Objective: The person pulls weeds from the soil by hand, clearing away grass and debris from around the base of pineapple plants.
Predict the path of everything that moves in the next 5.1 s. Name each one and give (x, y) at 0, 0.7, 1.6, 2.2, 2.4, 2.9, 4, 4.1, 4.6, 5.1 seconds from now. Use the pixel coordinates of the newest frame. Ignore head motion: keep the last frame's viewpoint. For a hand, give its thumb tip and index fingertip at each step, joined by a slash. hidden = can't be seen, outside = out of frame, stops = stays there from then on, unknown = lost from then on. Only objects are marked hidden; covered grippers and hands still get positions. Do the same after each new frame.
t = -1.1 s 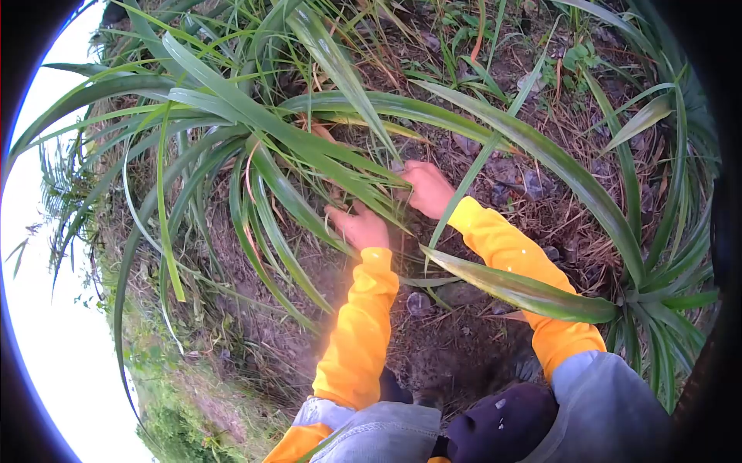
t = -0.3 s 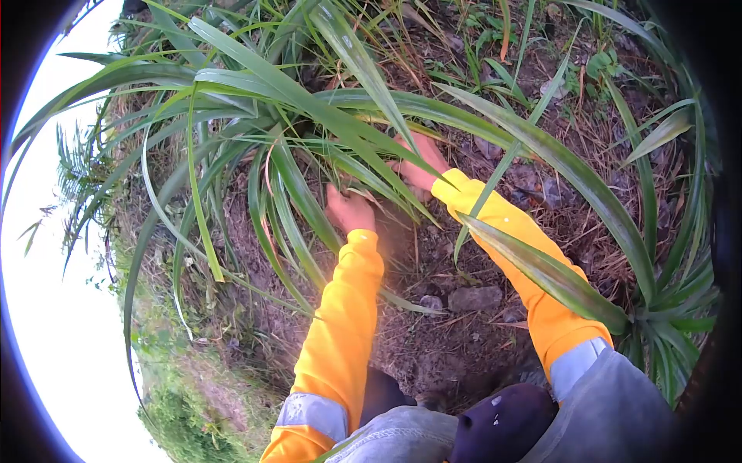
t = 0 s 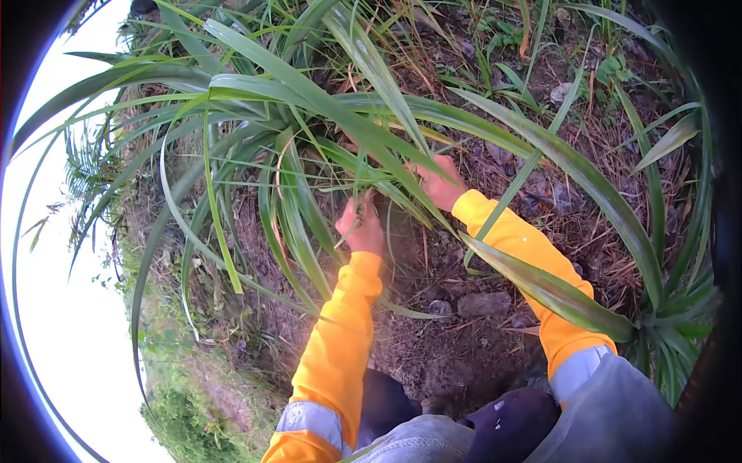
bunch of green grass weeds: hidden hidden hidden hidden hidden hidden (386, 80) (393, 78) (442, 96) (346, 114)
left hand: (365, 201)/(370, 196) (374, 174)/(343, 166) (358, 179)/(341, 172) (369, 140)/(367, 135) (371, 150)/(373, 140) (339, 136)/(350, 127) (287, 121)/(289, 85) (290, 128)/(289, 83) (279, 139)/(291, 84) (274, 131)/(289, 79)
right hand: (419, 180)/(407, 170) (407, 159)/(401, 154) (428, 155)/(422, 150) (395, 125)/(386, 107) (400, 123)/(395, 113) (391, 120)/(390, 125) (393, 110)/(400, 130) (396, 102)/(400, 127) (435, 116)/(444, 134) (347, 137)/(347, 114)

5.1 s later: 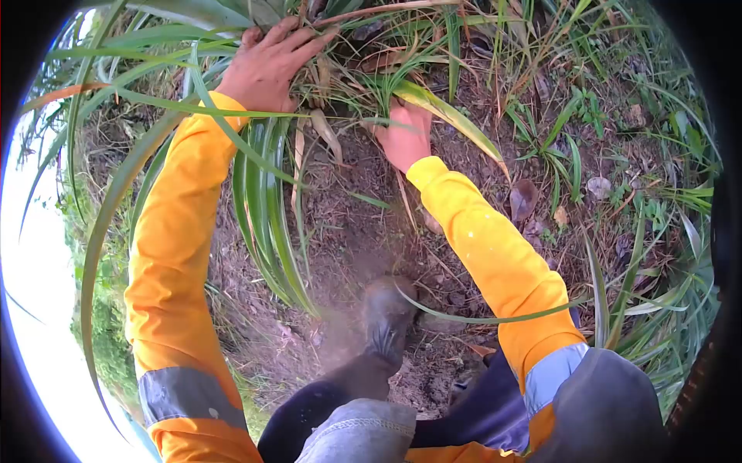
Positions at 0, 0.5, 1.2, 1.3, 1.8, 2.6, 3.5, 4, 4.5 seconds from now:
bunch of green grass weeds: (383, 95) (378, 76) (420, 88) (415, 78) (409, 82) (366, 170) (456, 119) (465, 140) (482, 97)
left hand: (284, 87)/(336, 29) (300, 87)/(352, 25) (304, 84)/(352, 18) (303, 85)/(350, 19) (312, 83)/(332, 16) (322, 75)/(346, 18) (311, 84)/(357, 19) (321, 100)/(357, 70) (481, 247)/(479, 262)
right hand: (372, 123)/(384, 97) (370, 99)/(368, 98) (426, 120)/(434, 99) (425, 103)/(430, 86) (419, 112)/(421, 106) (391, 226)/(387, 219) (486, 152)/(505, 125) (490, 177)/(493, 177) (499, 111)/(500, 82)

